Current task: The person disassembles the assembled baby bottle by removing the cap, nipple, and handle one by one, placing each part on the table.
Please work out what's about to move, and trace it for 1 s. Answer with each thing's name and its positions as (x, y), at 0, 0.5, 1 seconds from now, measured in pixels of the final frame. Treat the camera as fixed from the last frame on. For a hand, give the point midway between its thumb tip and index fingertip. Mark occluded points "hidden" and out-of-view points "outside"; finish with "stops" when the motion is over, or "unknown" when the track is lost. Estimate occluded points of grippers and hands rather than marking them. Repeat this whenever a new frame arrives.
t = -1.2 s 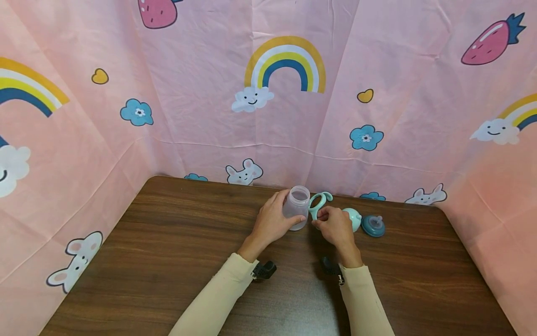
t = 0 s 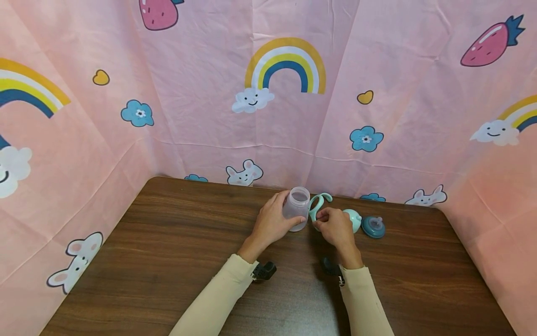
right hand: (308, 221) (309, 220) (316, 213)

